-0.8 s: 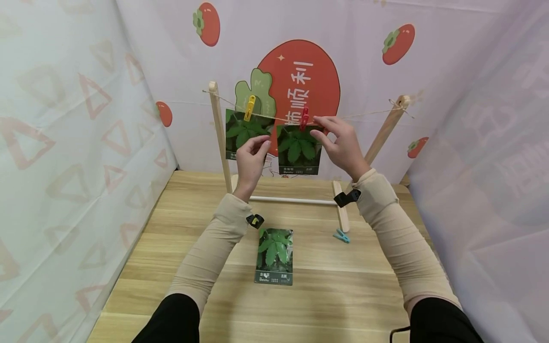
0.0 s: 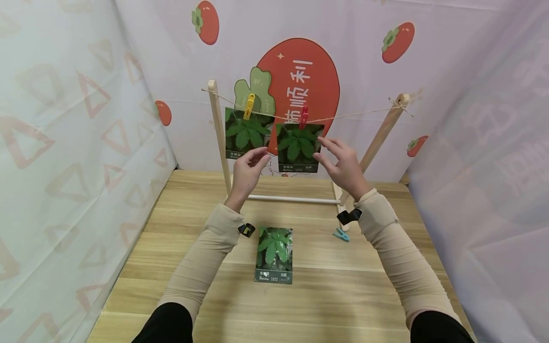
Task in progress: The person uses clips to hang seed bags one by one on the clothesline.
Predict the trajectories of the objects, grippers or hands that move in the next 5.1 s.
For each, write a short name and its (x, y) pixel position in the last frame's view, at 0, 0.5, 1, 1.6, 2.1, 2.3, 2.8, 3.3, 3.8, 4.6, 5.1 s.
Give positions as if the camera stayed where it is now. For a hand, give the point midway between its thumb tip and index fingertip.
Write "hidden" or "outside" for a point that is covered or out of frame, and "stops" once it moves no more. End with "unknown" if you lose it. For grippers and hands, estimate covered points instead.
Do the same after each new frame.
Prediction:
left hand: (268, 152) (268, 163) (264, 174) (263, 188) (263, 198) (263, 201) (267, 209) (268, 216) (272, 223) (266, 233) (266, 235)
right hand: (317, 146) (314, 163) (315, 175) (321, 190) (327, 202) (329, 206) (333, 214) (334, 221) (337, 227) (337, 234) (337, 237)

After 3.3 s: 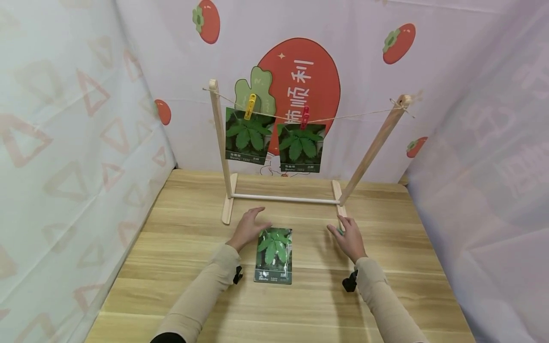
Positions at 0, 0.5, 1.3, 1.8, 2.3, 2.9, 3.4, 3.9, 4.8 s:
green seed packet: (274, 255) (274, 255) (274, 255) (274, 253) (275, 254) (275, 252) (272, 243) (270, 241) (268, 236)
left hand: (268, 216) (272, 223) (266, 233) (266, 235) (264, 239) (260, 235) (256, 234) (256, 229) (256, 220)
right hand: (334, 221) (337, 228) (336, 234) (336, 237) (333, 236) (333, 238) (335, 239) (337, 240) (336, 234)

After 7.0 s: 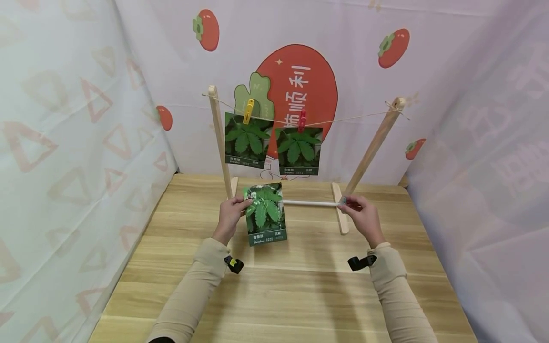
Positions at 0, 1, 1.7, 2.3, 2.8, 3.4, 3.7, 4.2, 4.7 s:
green seed packet: (265, 213) (262, 197) (261, 185) (267, 180) (285, 174) (314, 172) (324, 170) (343, 172) (354, 160)
light blue clothespin: (342, 201) (348, 184) (353, 169) (354, 160) (358, 142) (360, 119) (361, 111) (363, 102) (359, 112)
left hand: (249, 201) (246, 183) (245, 172) (250, 166) (271, 161) (300, 159) (311, 156) (330, 157) (339, 146)
right hand: (342, 203) (348, 186) (353, 169) (355, 160) (360, 138) (364, 115) (366, 103) (368, 92) (362, 100)

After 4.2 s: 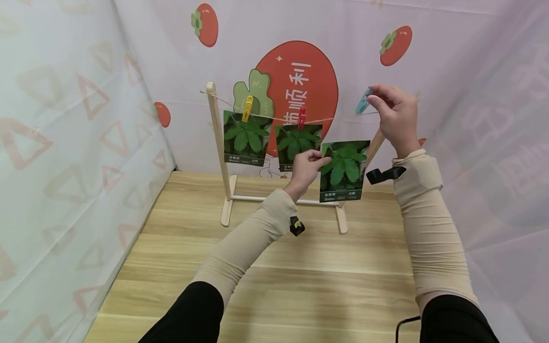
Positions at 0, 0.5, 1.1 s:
green seed packet: (343, 171) (354, 159) (356, 154)
light blue clothespin: (364, 101) (360, 111) (358, 117)
left hand: (330, 156) (340, 145) (339, 140)
right hand: (369, 91) (363, 99) (361, 105)

